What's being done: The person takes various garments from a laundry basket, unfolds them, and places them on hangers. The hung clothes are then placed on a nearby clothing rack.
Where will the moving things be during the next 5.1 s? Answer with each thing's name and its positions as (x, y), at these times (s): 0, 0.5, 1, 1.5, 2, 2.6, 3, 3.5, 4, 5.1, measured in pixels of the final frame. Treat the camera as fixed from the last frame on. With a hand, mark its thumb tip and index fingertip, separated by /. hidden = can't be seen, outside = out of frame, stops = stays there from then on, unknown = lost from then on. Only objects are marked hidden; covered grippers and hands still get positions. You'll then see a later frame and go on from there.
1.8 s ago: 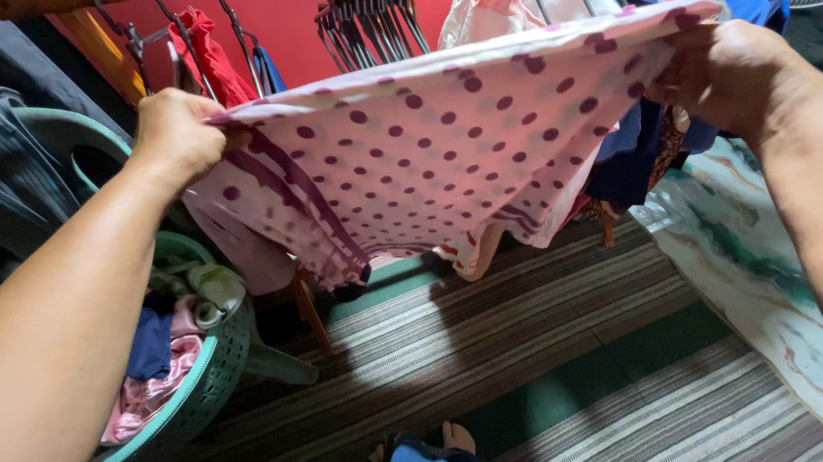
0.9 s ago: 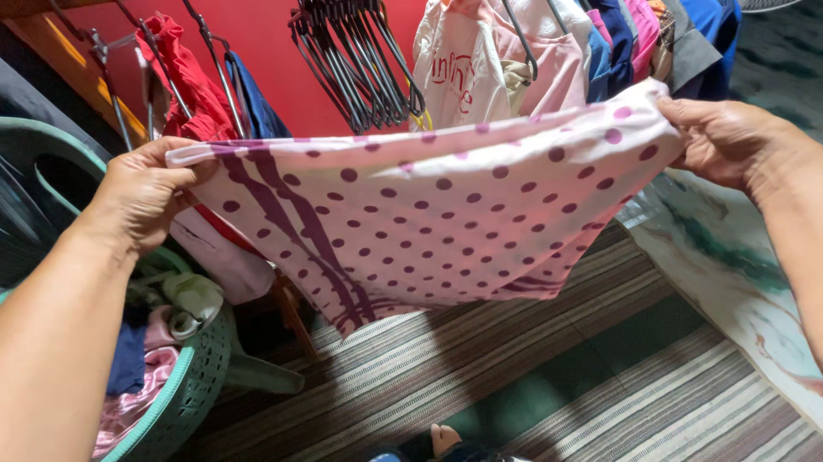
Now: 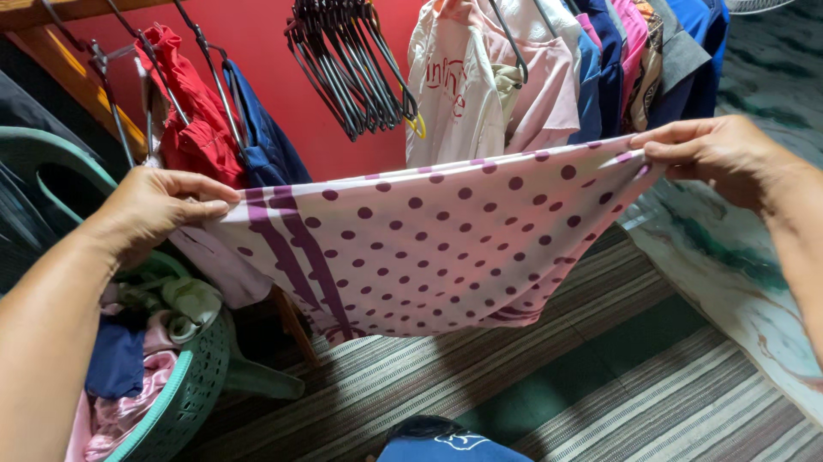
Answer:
pink cloth with purple polka dots: (424, 244) (446, 208) (442, 235) (419, 220) (387, 236) (363, 193) (353, 171) (352, 264) (356, 278) (383, 247)
yellow plastic hanger: (417, 122) (417, 122) (417, 122) (417, 122) (417, 122) (417, 122) (417, 122) (417, 122) (417, 122) (454, 51)
left hand: (220, 208)/(230, 197) (171, 133)/(192, 117) (237, 48)/(237, 35) (417, 97)/(418, 95) (381, 129)/(396, 98) (253, 94)/(272, 71) (303, 105)/(313, 103) (351, 186)/(361, 200) (359, 184)/(363, 215) (384, 155)/(387, 193)
right hand: (649, 147)/(637, 143) (675, 136)/(663, 127) (643, 88)/(638, 75) (428, 148)/(431, 82) (436, 193)/(420, 97) (496, 51)/(488, 60) (495, 71)/(479, 72) (471, 168)/(460, 162) (456, 133)/(449, 127) (472, 110)/(460, 101)

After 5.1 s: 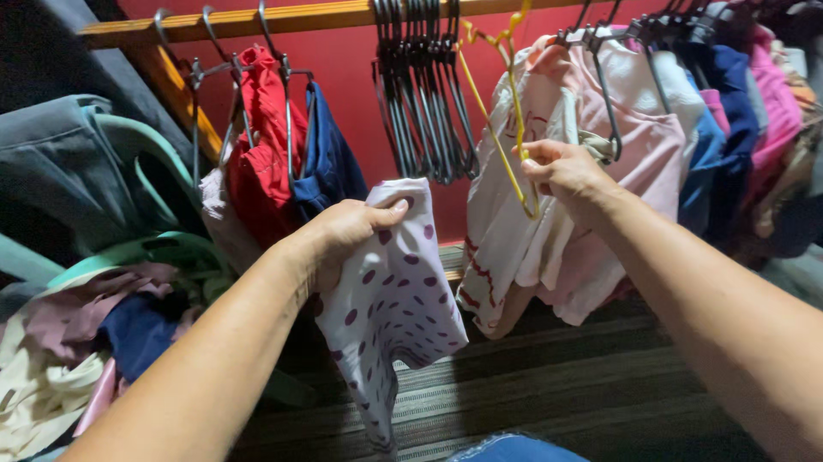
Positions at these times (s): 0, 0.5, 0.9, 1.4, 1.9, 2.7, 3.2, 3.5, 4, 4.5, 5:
pink cloth with purple polka dots: (390, 295) (441, 266) (500, 299) (582, 287) (610, 343) (524, 268) (526, 234) (512, 262) (538, 272) (508, 294) (473, 303)
yellow plastic hanger: (504, 115) (552, 189) (516, 219) (570, 148) (633, 126) (610, 120) (606, 115) (608, 133) (538, 132) (517, 116) (456, 184)
left hand: (411, 205)/(409, 240) (451, 192)/(471, 226) (518, 162)/(551, 180) (599, 92)/(599, 103) (600, 331)/(571, 290) (514, 93)/(524, 113) (503, 169)/(489, 182) (455, 127)/(454, 135) (560, 237)/(571, 224) (612, 251)/(603, 232) (415, 259)/(429, 253)
right hand: (522, 166)/(513, 153) (605, 281)/(588, 265) (617, 315)/(609, 306) (668, 278)/(649, 292) (712, 241)/(690, 275) (655, 313)/(684, 299) (718, 249)/(755, 252) (713, 227)/(749, 264) (645, 186)/(644, 235) (621, 192)/(621, 236) (580, 231)/(595, 261)

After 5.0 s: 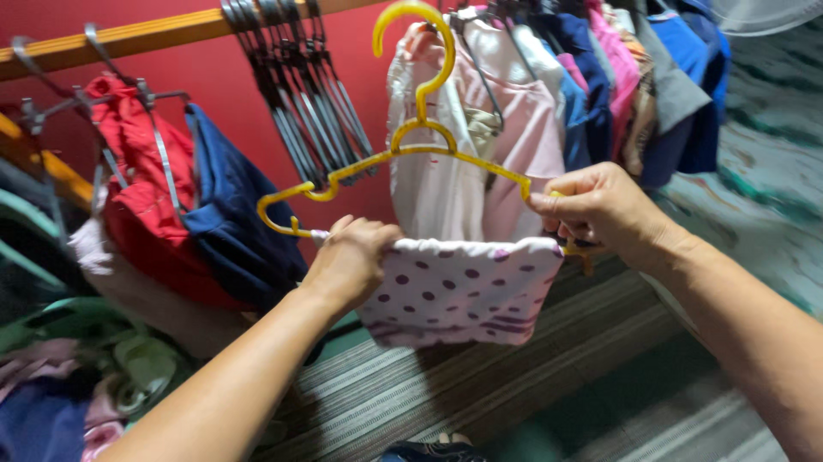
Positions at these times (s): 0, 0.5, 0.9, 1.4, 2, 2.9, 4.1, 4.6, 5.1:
pink cloth with purple polka dots: (450, 289) (400, 312) (330, 267) (333, 257) (297, 228) hidden (253, 187) stops
yellow plastic hanger: (418, 173) (336, 203) (265, 130) (270, 126) (253, 148) hidden (229, 210) stops
plain mauve cloth: (39, 363) (39, 363) (39, 363) (39, 363) (39, 363) (39, 363) outside (23, 460) (96, 390)
left hand: (383, 258)/(396, 249) (320, 294)/(326, 275) (322, 287)/(327, 271) (307, 285)/(310, 273) (249, 361)/(253, 351) outside outside outside (85, 366)/(102, 340)
right hand: (536, 200)/(554, 225) (420, 228)/(429, 253) (314, 180)/(309, 202) (282, 152)/(279, 167) (289, 190)/(302, 186) (79, 415)/(31, 377) (25, 409)/(43, 449) (53, 354)/(28, 378) (157, 344)/(134, 370)

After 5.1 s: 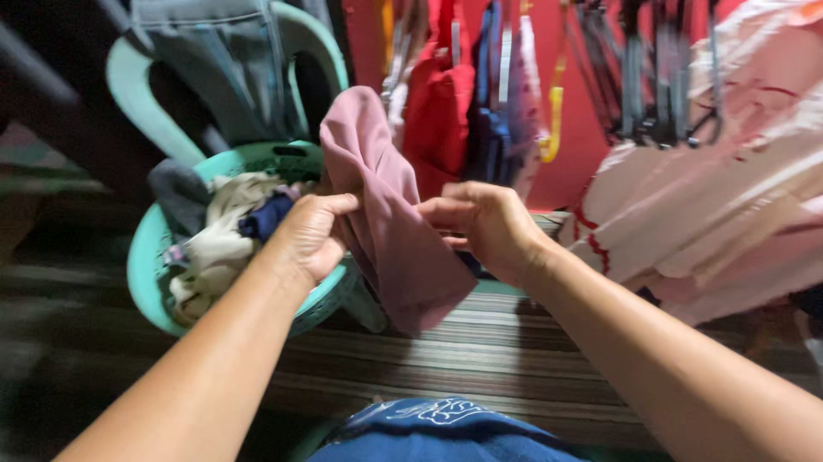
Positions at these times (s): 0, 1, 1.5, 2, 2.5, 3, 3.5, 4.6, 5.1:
plain mauve cloth: (392, 218) (656, 233) (722, 221) (694, 274) (635, 310) (624, 276) (626, 303) (642, 215) (551, 271)
left hand: (360, 195)/(369, 180) (606, 192)/(623, 167) (568, 164)/(586, 150) (540, 215)/(541, 214) (499, 160)/(479, 155) (642, 218)/(649, 216) (633, 197)/(609, 222) (629, 129)/(618, 122) (626, 222)/(620, 200)
right hand: (445, 203)/(408, 217) outside outside outside outside (692, 219)/(682, 218) (713, 260)/(689, 234) outside (735, 203)/(731, 203)

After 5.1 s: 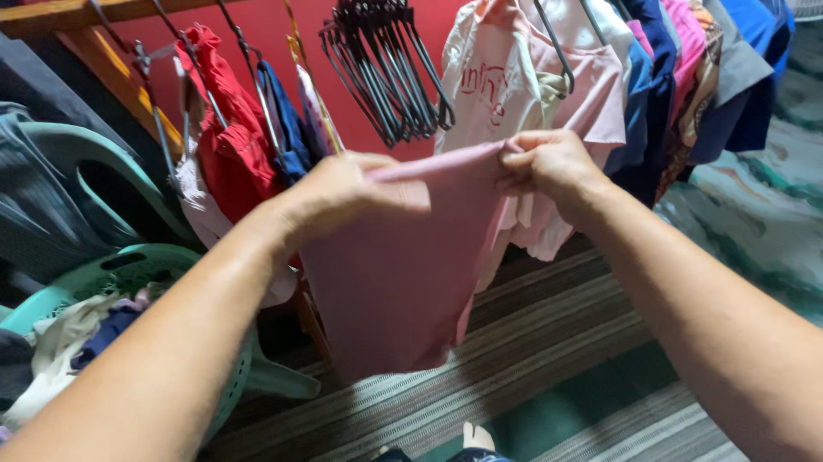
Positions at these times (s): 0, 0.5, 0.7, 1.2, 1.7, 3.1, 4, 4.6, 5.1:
plain mauve cloth: (399, 263) (356, 275) (332, 277) (307, 279) (332, 274) (459, 177) (488, 245) (482, 194) (507, 206)
black plastic hanger: hidden hidden hidden (386, 67) (378, 63) (431, 134) (485, 118) (526, 84) (546, 67)
left hand: (408, 204)/(408, 187) (363, 213)/(363, 222) (338, 195)/(336, 211) (307, 184)/(314, 214) (310, 168)/(331, 191) (456, 105)/(456, 113) (439, 193)/(447, 178) (396, 163)/(407, 154) (423, 121)/(424, 116)
right hand: (504, 155)/(501, 156) (445, 155)/(447, 144) (398, 136)/(416, 104) (418, 118)/(429, 105) (403, 124)/(419, 125) (542, 219)/(549, 213) (607, 176)/(610, 182) (618, 204)/(639, 195) (641, 192)/(671, 189)

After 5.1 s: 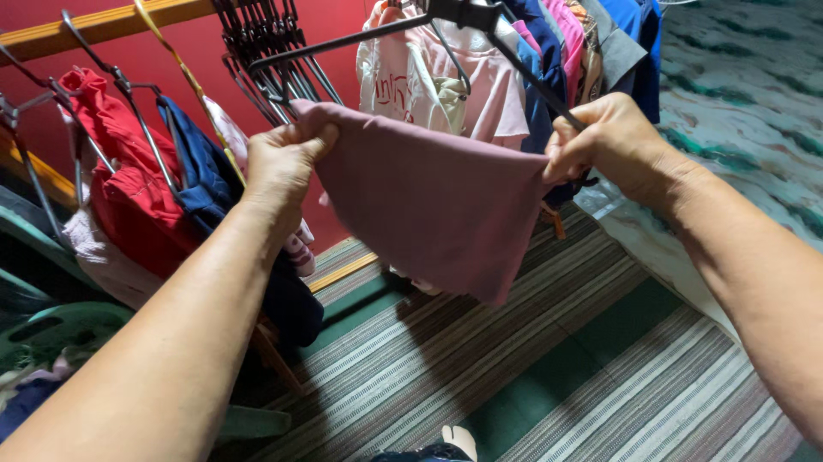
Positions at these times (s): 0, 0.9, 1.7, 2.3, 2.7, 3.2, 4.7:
plain mauve cloth: (431, 199) (422, 218) (442, 221) (429, 233) (439, 225) (438, 277) (339, 202)
black plastic hanger: (437, 58) (413, 89) (426, 90) (432, 92) (434, 107) (375, 187) (278, 78)
left hand: (333, 129)/(335, 124) (401, 163)/(402, 155) (325, 160)/(333, 154) (316, 139)/(322, 128) (313, 170)/(328, 167) (324, 220)/(330, 214) (290, 225)/(295, 222)
right hand: (551, 164)/(575, 156) (521, 126)/(527, 155) (528, 127)/(533, 166) (537, 131)/(542, 174) (543, 141)/(544, 176) (461, 198)/(472, 224) (305, 103)/(292, 110)

